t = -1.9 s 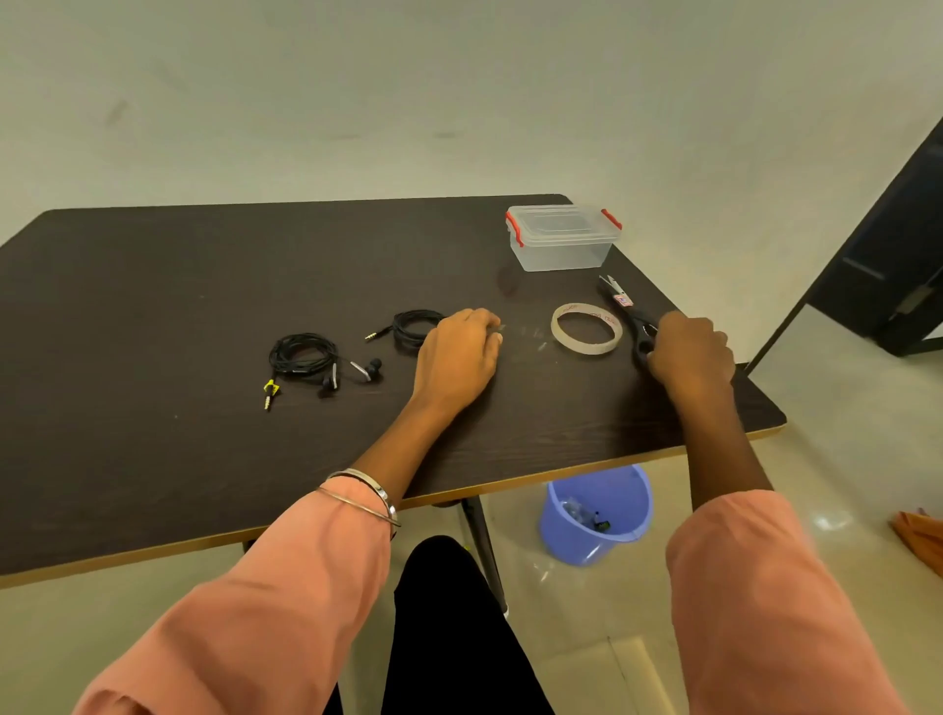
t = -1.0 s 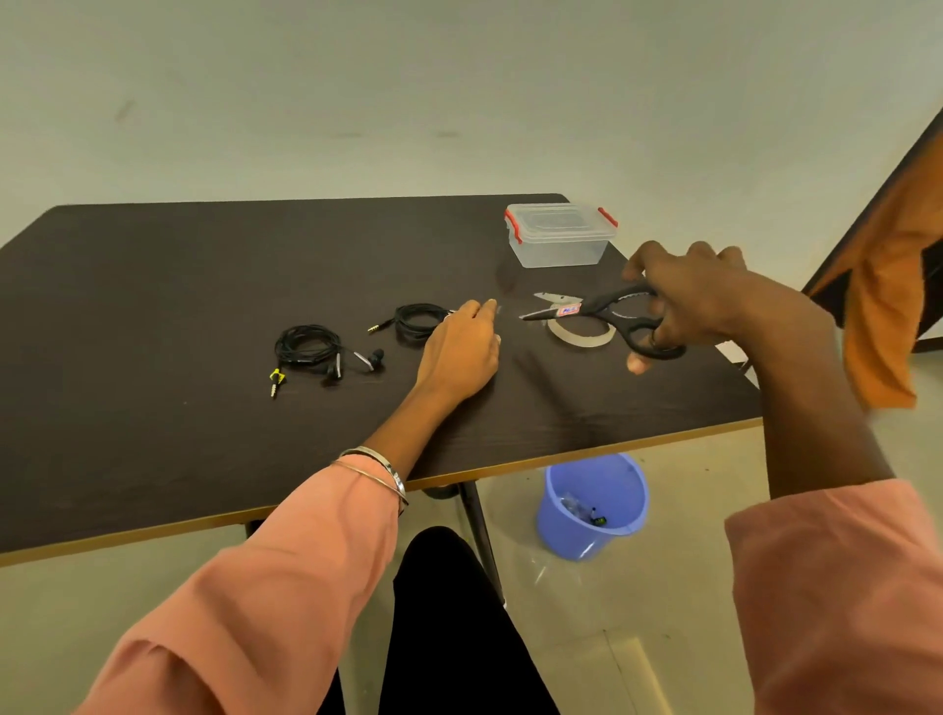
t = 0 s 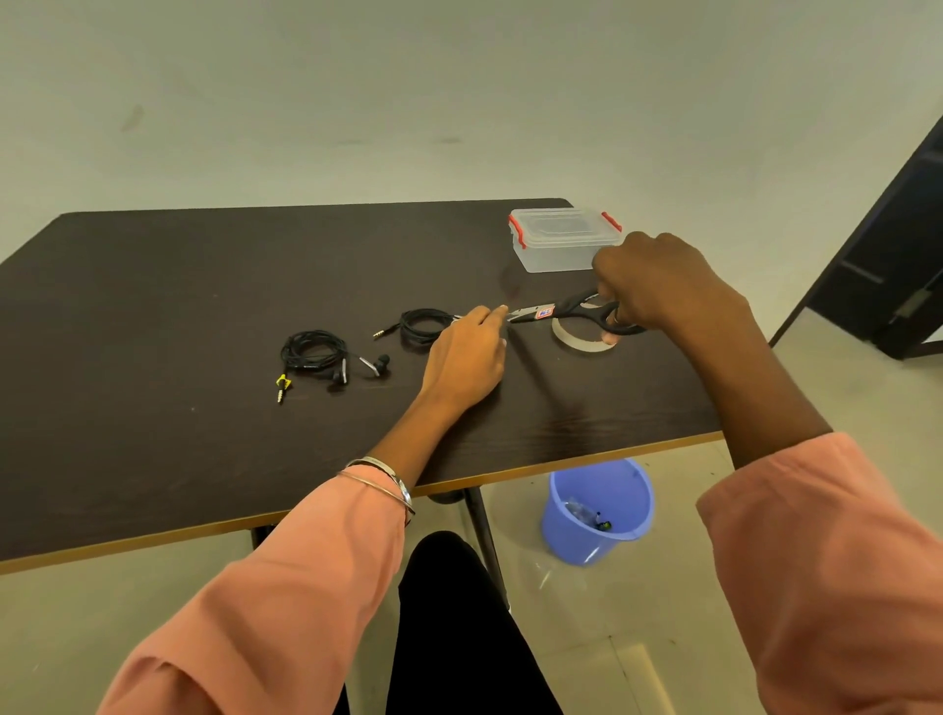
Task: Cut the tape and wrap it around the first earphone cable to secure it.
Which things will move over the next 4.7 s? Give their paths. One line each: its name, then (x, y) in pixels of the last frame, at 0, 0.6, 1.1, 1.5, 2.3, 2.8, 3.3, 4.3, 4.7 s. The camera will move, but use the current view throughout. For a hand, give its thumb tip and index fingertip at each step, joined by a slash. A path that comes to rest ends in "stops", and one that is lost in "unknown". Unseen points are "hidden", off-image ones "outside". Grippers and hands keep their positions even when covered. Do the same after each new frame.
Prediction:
black-handled scissors: (572, 308) (576, 295) (562, 298) (547, 266) (625, 322) (630, 329) stops
small piece of clear tape: hidden hidden (542, 334) (542, 334) (461, 319) (401, 308) (296, 299) (305, 304) (306, 312)
left hand: (503, 332)/(502, 294) (498, 325)/(500, 314) (537, 360)/(534, 349) (535, 351)/(532, 346) (493, 323)/(496, 322) (400, 305)/(396, 314) (286, 293)/(293, 304) (305, 336)/(292, 327) (297, 329)/(301, 325)
right hand: (618, 310)/(612, 276) (601, 324)/(617, 287) (577, 331)/(591, 286) (563, 304)/(580, 261) (632, 351)/(656, 332) (396, 337)/(402, 299) (305, 297)/(295, 297) (316, 340)/(310, 299) (317, 338)/(308, 306)

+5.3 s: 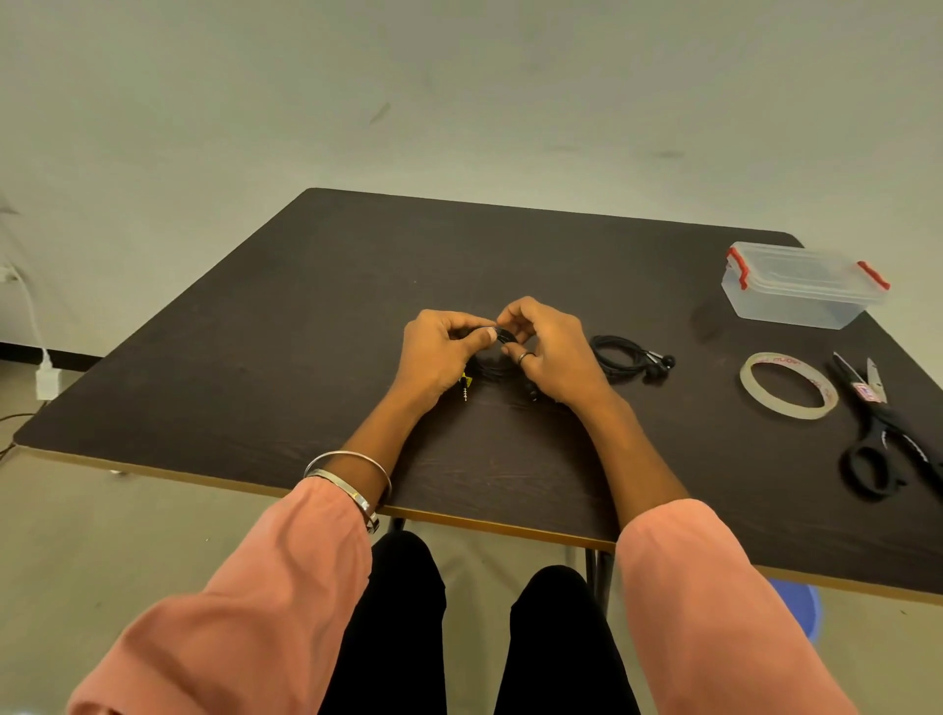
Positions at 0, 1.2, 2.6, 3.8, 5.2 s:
left hand: (492, 332)/(497, 321) (496, 334)/(500, 322) (494, 336)/(497, 321) (502, 333)/(508, 307) (504, 326)/(506, 340)
right hand: (503, 349)/(499, 325) (507, 343)/(502, 323) (511, 347)/(499, 314) (516, 323)/(511, 317) (512, 329)/(510, 316)

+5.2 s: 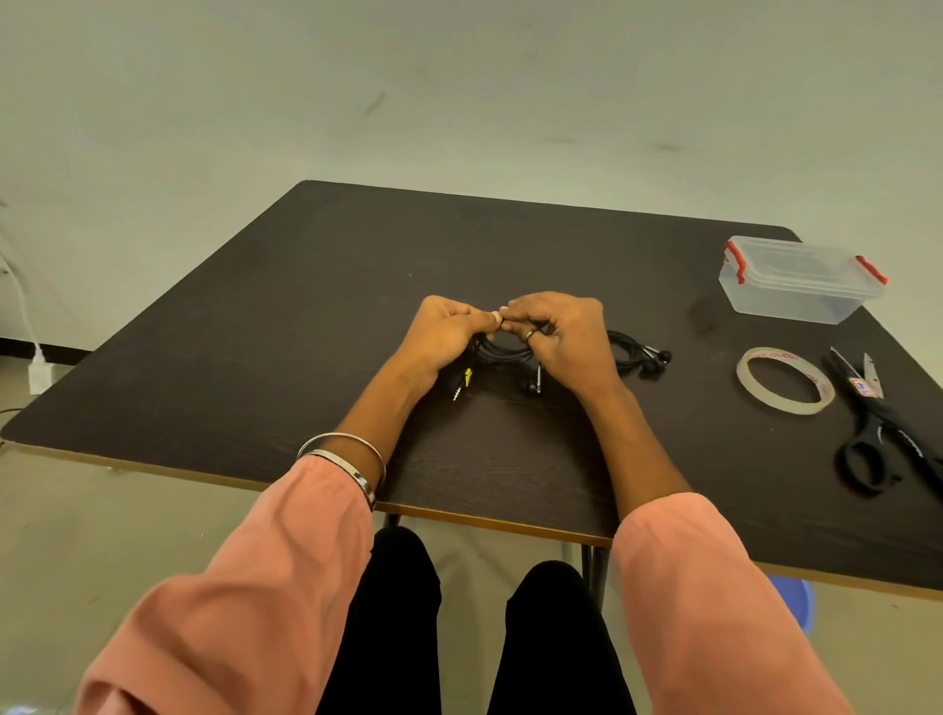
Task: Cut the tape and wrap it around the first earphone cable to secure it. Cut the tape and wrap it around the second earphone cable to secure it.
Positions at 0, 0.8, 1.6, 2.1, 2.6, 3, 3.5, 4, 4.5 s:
black earphones with yellow tag: (504, 343) (501, 342) (512, 353) (492, 353) (482, 356) (470, 353) stops
small piece of clear tape: (500, 317) (495, 318) hidden hidden hidden hidden (476, 337) stops
left hand: (499, 320)/(501, 334) (495, 316)/(497, 330) (503, 334)/(506, 322) (475, 323)/(478, 319) (467, 329)/(473, 325) (570, 299)/(583, 298) (723, 356)/(708, 336) (704, 349)/(686, 348) (697, 368)/(682, 362)
right hand: (507, 324)/(504, 311) (514, 328)/(500, 309) (512, 324)/(516, 303) (508, 329)/(505, 329) (551, 312)/(541, 338) (787, 347)/(776, 342) (753, 379)/(758, 371) (761, 381)/(760, 380) (745, 376)/(775, 386)

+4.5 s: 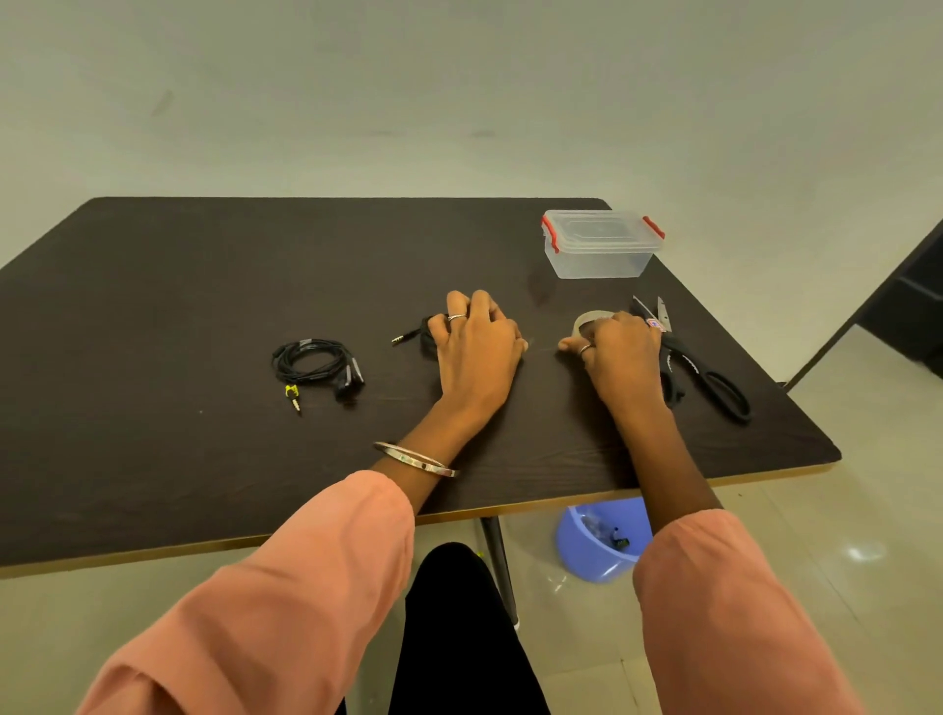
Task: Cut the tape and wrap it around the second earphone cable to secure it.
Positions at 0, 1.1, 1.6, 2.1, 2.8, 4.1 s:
black-handled scissors: (676, 351) (630, 302) (608, 326) (595, 320) (606, 322) (653, 333)
left hand: (520, 334)/(510, 331) (508, 333)/(504, 324) (505, 340)/(506, 316) (509, 338)/(511, 309) (555, 361)/(558, 362) (491, 343)/(523, 335)
right hand: (564, 334)/(591, 337) (651, 357)/(678, 285) (643, 368)/(658, 299) (657, 325)/(649, 274) (626, 351)/(646, 294) (639, 351)/(663, 331)

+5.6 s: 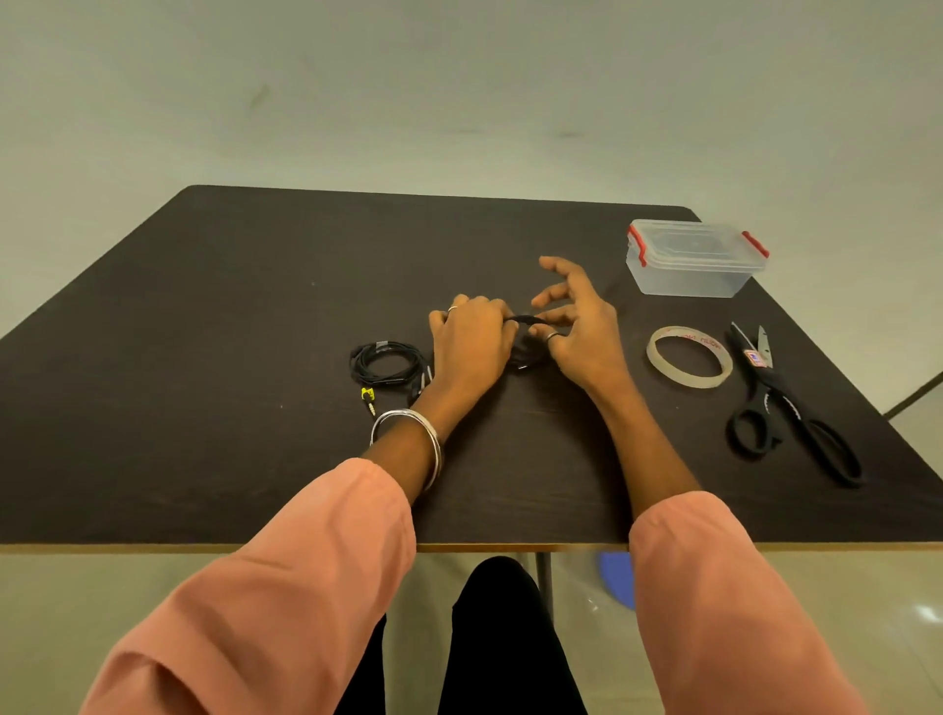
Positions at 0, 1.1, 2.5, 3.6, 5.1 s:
plain black coiled earphones: (528, 342) (523, 346) (525, 337) (522, 353) (548, 387)
small piece of clear tape: (536, 313) (526, 313) (525, 311) (524, 327) (543, 368)
left hand: (509, 314)/(509, 314) (519, 320)/(520, 308) (508, 306)/(508, 324) (518, 331)/(520, 322) (527, 347)/(526, 344)
right hand: (536, 328)/(544, 258) (528, 327)/(534, 258) (532, 330)/(534, 277) (529, 325)/(529, 321) (595, 341)/(597, 370)

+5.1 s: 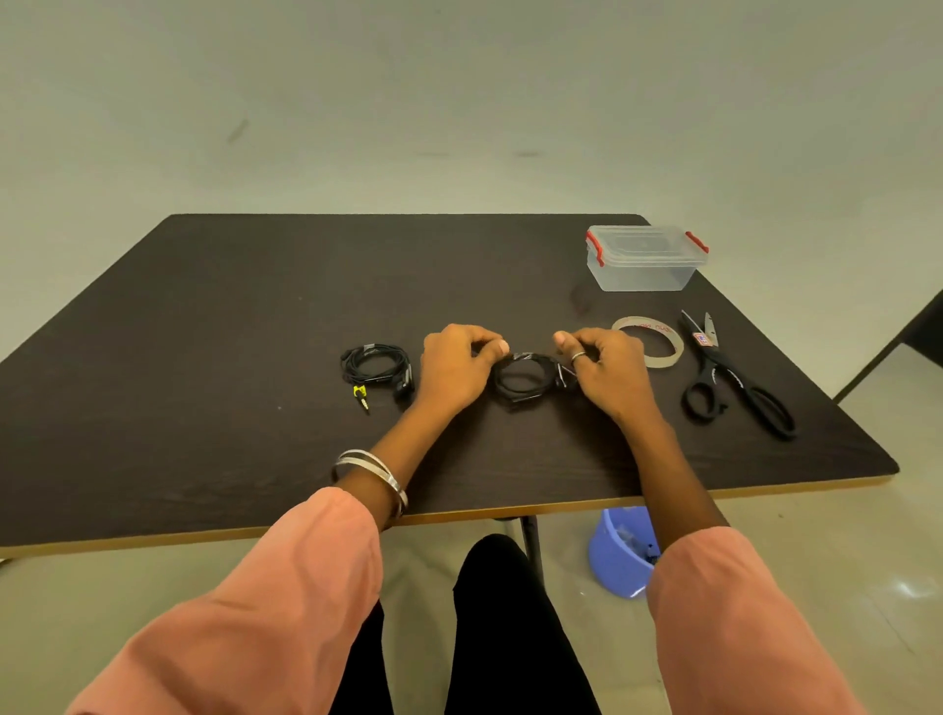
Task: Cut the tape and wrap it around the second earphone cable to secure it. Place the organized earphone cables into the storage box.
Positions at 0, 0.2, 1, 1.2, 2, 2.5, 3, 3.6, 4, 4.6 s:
clear box with red latches: (644, 268) (644, 268) (637, 265) (608, 254) (449, 309) (447, 308) (438, 311) stops
clear plastic lid: (645, 243) (645, 243) (640, 238) (611, 225) (448, 281) (445, 280) (433, 278) (557, 268) (543, 300) (543, 293)
left hand: (502, 340)/(501, 338) (504, 302)/(513, 309) (599, 243)/(592, 248) (558, 214)/(547, 235) (388, 285)/(387, 293) (367, 274)/(361, 285) (406, 328)/(365, 260) (408, 328)/(367, 262) (409, 316)/(348, 249) (373, 343)/(374, 340)
right hand: (561, 329)/(565, 356) (592, 299)/(596, 320) (683, 241)/(705, 239) (665, 225)/(678, 227) (513, 281)/(510, 287) (512, 262)/(520, 259) (483, 312)/(473, 283) (608, 275)/(596, 297) (597, 290)/(599, 298) (511, 360)/(505, 354)

